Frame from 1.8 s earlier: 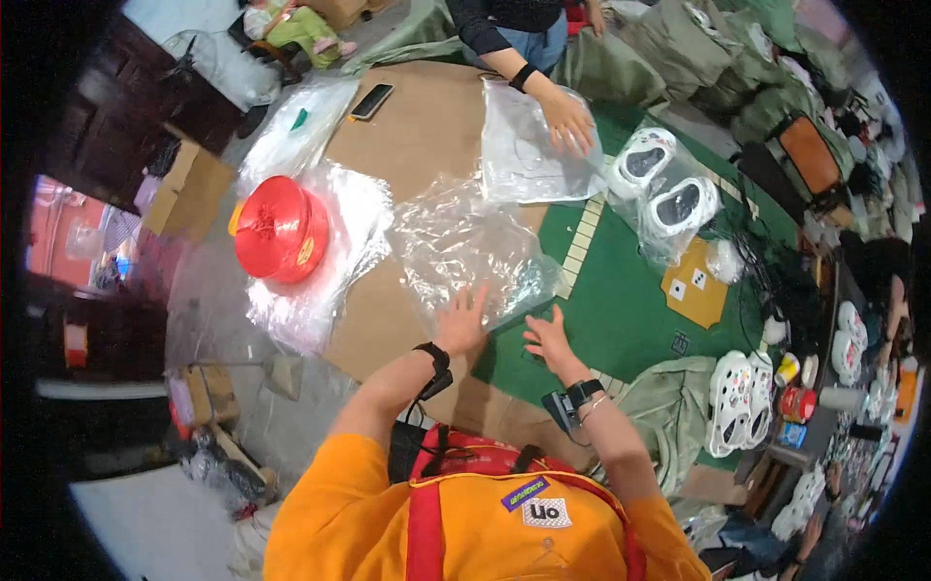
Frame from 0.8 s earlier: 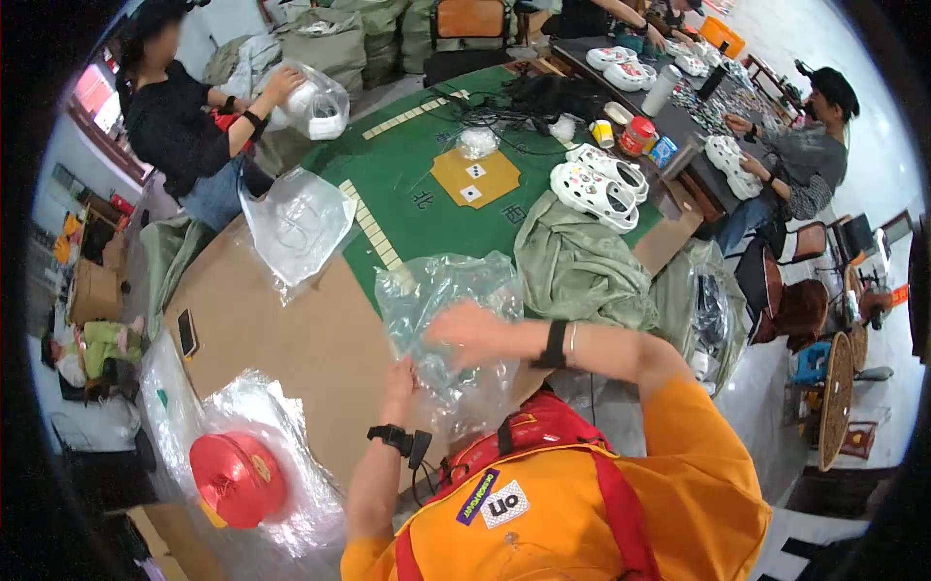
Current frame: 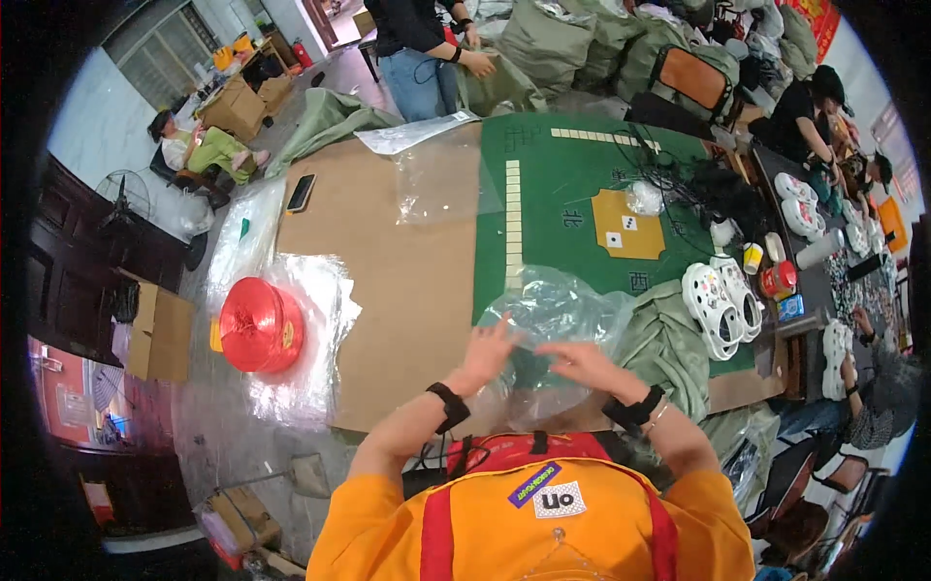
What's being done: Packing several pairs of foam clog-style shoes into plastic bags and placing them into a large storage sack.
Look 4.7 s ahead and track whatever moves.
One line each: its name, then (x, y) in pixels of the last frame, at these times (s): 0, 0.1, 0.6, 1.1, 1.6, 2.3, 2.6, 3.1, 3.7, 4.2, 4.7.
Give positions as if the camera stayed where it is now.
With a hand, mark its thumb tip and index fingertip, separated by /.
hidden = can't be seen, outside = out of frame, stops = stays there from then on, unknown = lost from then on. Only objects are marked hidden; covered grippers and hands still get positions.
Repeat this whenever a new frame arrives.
pair of white clogs with charms: (722, 305) (722, 305) (722, 305) (715, 301) (710, 304) (734, 309) (694, 285) (424, 323) (424, 345) (423, 346) (434, 346)
left hand: (504, 350)/(519, 336) (490, 342)/(497, 328) (473, 374)/(479, 369) (483, 394)/(484, 385) (477, 389)/(477, 377) (469, 389)/(470, 377) (577, 367)/(586, 337) (410, 354)/(376, 341) (447, 368)/(430, 379) (427, 358)/(415, 363) (405, 387)/(413, 372)
right hand: (560, 361)/(551, 350) (566, 382)/(550, 377) (657, 360)/(657, 348) (730, 328)/(743, 314) (728, 330)/(730, 329) (751, 323)/(750, 324) (735, 319)/(724, 304) (448, 343)/(455, 335) (572, 424)/(558, 419) (588, 395)/(584, 375) (596, 317)/(580, 297)

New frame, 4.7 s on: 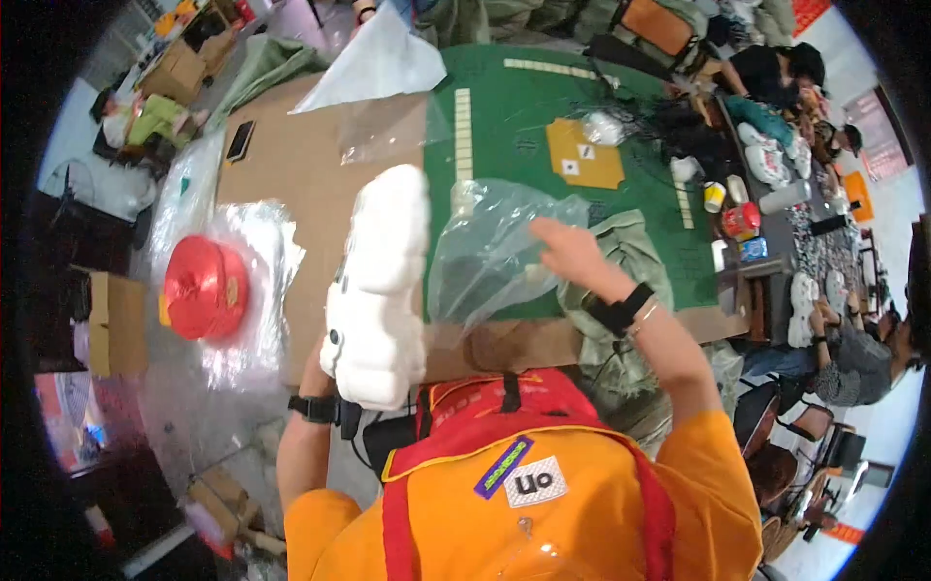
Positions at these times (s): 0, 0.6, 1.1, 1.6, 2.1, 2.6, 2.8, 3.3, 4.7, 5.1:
crumpled clear plastic bag: (498, 254) (523, 228) (496, 227) (477, 256) (461, 268) (464, 275) (457, 271) (446, 268) (468, 113) (468, 113)
pair of white clogs with charms: (378, 288) (461, 317) (470, 280) (468, 249) (437, 256) (430, 254) (439, 251) (434, 249) (472, 102) (472, 102)
white printed zip bag: (378, 65) (378, 65) (378, 65) (378, 65) (378, 65) (378, 65) (378, 65) (378, 65) (322, 131) (368, 187)
flat clear plastic bag: (390, 131) (390, 131) (390, 131) (390, 131) (390, 131) (390, 131) (390, 131) (390, 131) (362, 145) (362, 214)
left hand: (351, 335)/(358, 318) (435, 332)/(439, 319) (453, 307)/(450, 292) (458, 261)/(444, 257) (450, 277)/(424, 261) (406, 286)/(387, 271) (428, 290)/(397, 285) (415, 308)/(418, 289) (361, 185)/(358, 177) (404, 227)/(399, 216)
right hand: (553, 248)/(535, 227) (556, 299)/(522, 258) (509, 350)/(465, 330) (530, 370)/(472, 359) (533, 334)/(514, 324) (492, 302)/(517, 271) (480, 313)/(511, 290) (461, 318)/(455, 319) (464, 265)/(480, 239) (425, 284)/(427, 254)

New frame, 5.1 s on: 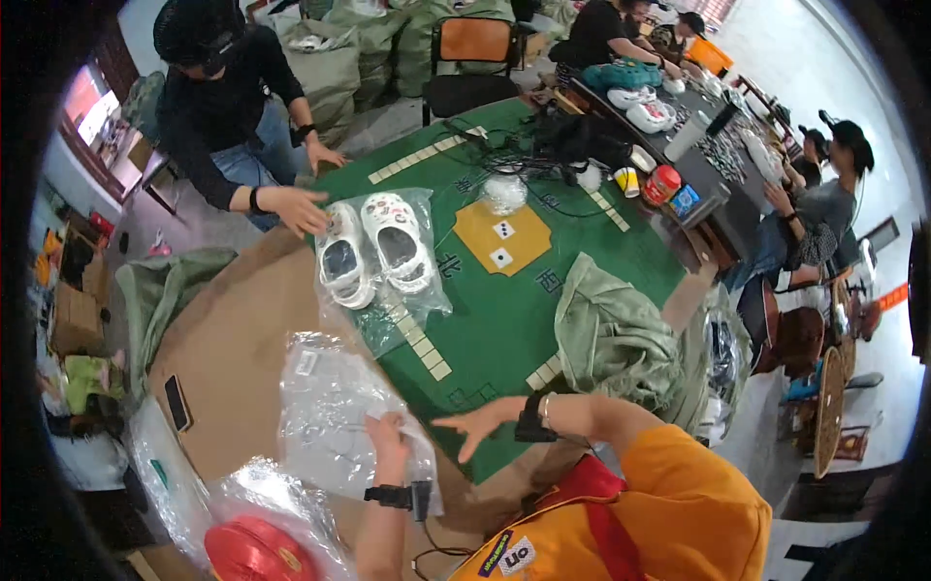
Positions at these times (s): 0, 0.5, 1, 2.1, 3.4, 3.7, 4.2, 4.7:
white printed zip bag: (349, 418) (435, 467) (474, 439) (482, 394) (495, 384) (491, 383) (482, 393) (497, 378)
flat clear plastic bag: (346, 421) (425, 462) (459, 440) (458, 420) (432, 407) stops
left hand: (396, 413)/(382, 403) (399, 429)/(385, 412) (420, 468)/(379, 451) (460, 468)/(437, 447) (521, 439)/(516, 437) (525, 440)/(511, 438) (516, 446)/(509, 445) (528, 432)/(520, 432)
right hand: (463, 463)/(435, 424) (475, 461)/(447, 433) (513, 382)/(510, 375) (561, 429)/(547, 404) (705, 99)/(711, 102) (702, 117)/(704, 99) (654, 123)/(651, 108) (650, 166)/(641, 154)

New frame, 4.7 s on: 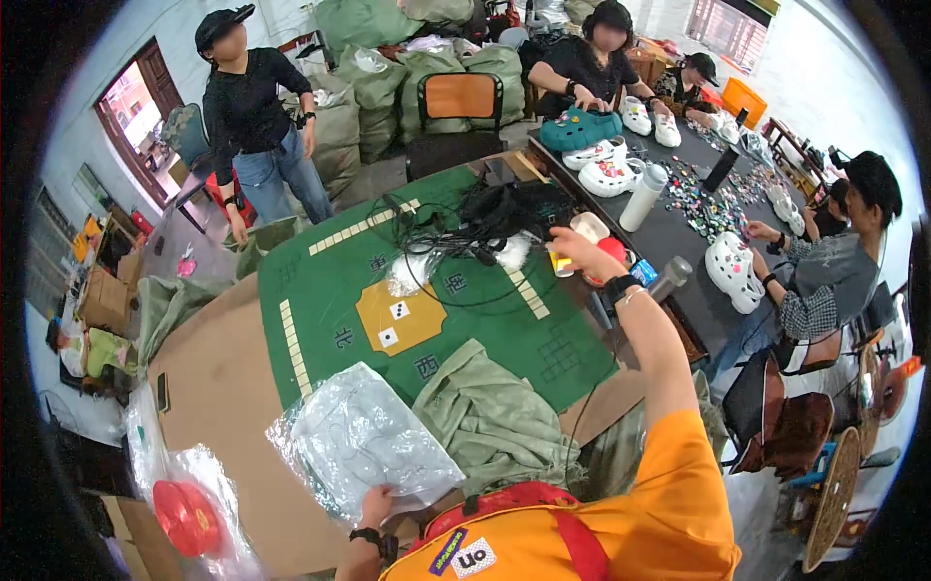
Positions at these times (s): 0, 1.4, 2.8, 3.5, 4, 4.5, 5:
white printed zip bag: (371, 440) (383, 450) (394, 468) stops
teal clog with charms: (579, 123) (579, 123) (314, 477) (311, 476) (287, 463) (237, 473) (260, 498)
teal clog with charms: (583, 137) (583, 137) (457, 433) (357, 477) (357, 417) (297, 397) (298, 514)
left hand: (393, 493)/(391, 491) (401, 494)/(399, 489) (326, 501)/(335, 505) (311, 485)/(319, 484) (300, 474)/(291, 470) (241, 492)/(225, 473) (270, 509)/(253, 495)
right hand: (548, 247)/(551, 230) (511, 266)/(511, 264) (444, 424)/(448, 416) (328, 482)/(328, 479) (299, 428)/(300, 429) (243, 423)/(246, 422) (310, 518)/(300, 519)

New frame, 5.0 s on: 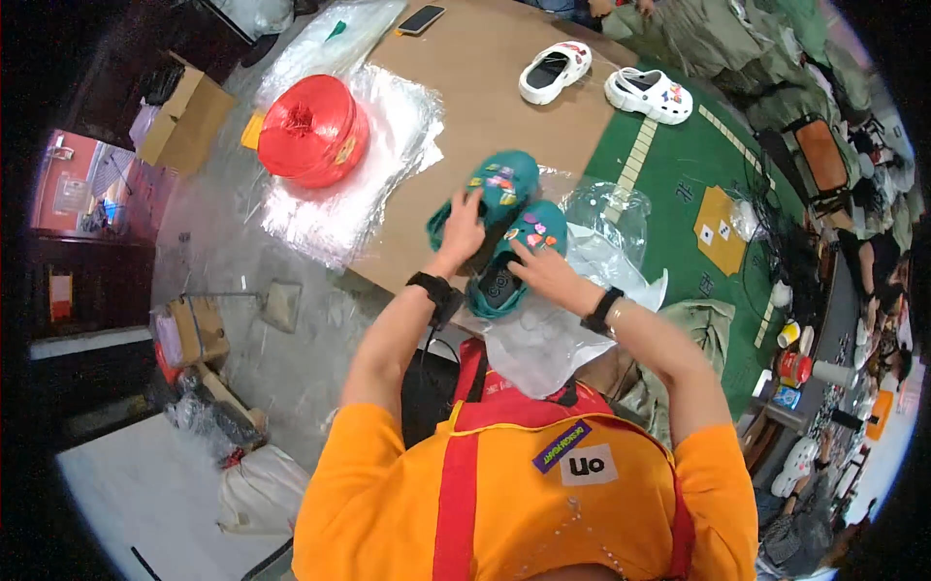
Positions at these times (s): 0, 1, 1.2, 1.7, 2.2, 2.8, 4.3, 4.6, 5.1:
white printed zip bag: (575, 309) (581, 313) (580, 317) (613, 287) (694, 189) (647, 243) (680, 251) (683, 260) (679, 251)
teal clog with charms: (483, 200) (479, 215) (476, 214) (424, 198) (430, 195) (430, 202) (584, 274) (581, 252) (591, 276)
teal clog with charms: (518, 259) (520, 260) (518, 258) (478, 220) (484, 222) (484, 224) (592, 340) (578, 320) (589, 340)
left hand: (478, 219)/(479, 190) (498, 267)/(485, 229) (493, 251)/(485, 230) (453, 226)/(438, 211) (463, 226)/(444, 210) (461, 236)/(442, 213) (567, 314)/(600, 305) (564, 300)/(585, 282) (566, 321)/(595, 309)
right hand: (527, 275)/(515, 265) (534, 374)/(533, 369) (537, 377)/(536, 372) (691, 310)/(691, 304) (786, 269)/(789, 260) (648, 297)/(645, 280) (672, 315)/(698, 282) (696, 334)/(710, 296) (682, 318)/(700, 282)

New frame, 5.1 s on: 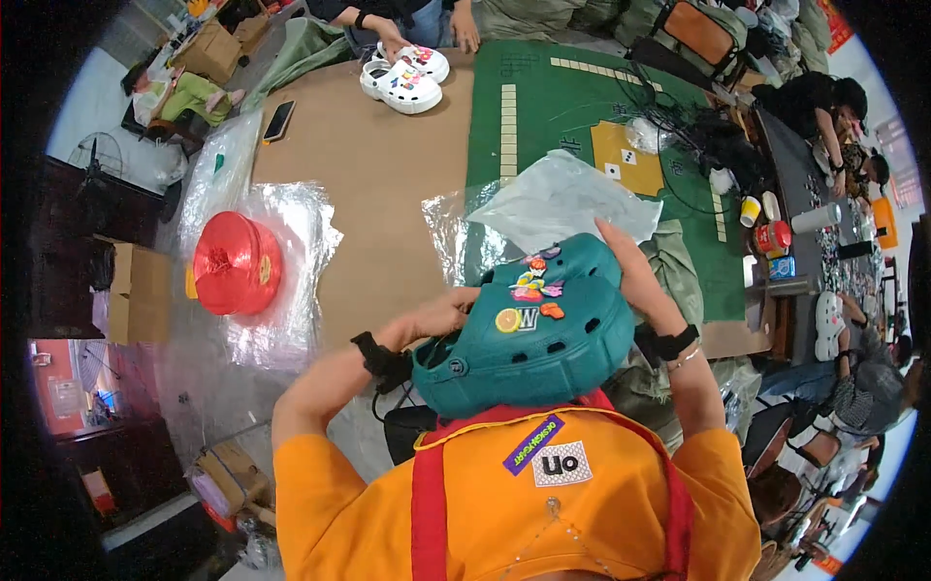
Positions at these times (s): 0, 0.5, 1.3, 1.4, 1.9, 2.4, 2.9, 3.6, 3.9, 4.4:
white printed zip bag: (567, 206) (588, 204) (547, 190) (549, 186) (525, 188) (505, 193) (514, 206) (513, 205) (502, 194) (500, 224)
teal clog with charms: (509, 272) (496, 249) (467, 254) (466, 256) (455, 256) (454, 269) (482, 269) (485, 282) (481, 277) (482, 321)
teal clog with charms: (527, 331) (509, 309) (512, 303) (511, 302) (506, 286) (512, 292) (534, 297) (538, 297) (544, 282) (547, 319)
left hand: (485, 328)/(509, 303) (474, 303)/(487, 279) (488, 299)/(476, 278) (485, 297)/(473, 277) (481, 290)/(463, 278) (480, 286)/(466, 267) (495, 303)/(500, 300) (452, 288)/(458, 275) (447, 264)/(452, 270) (445, 314)/(443, 312)
right hand: (606, 264)/(601, 222) (603, 279)/(579, 244) (585, 284)/(553, 253) (582, 284)/(549, 258) (548, 255)/(553, 249) (560, 260)/(557, 252) (574, 291)/(576, 280) (573, 290)/(573, 279) (580, 264)/(580, 254) (581, 297)/(582, 291)

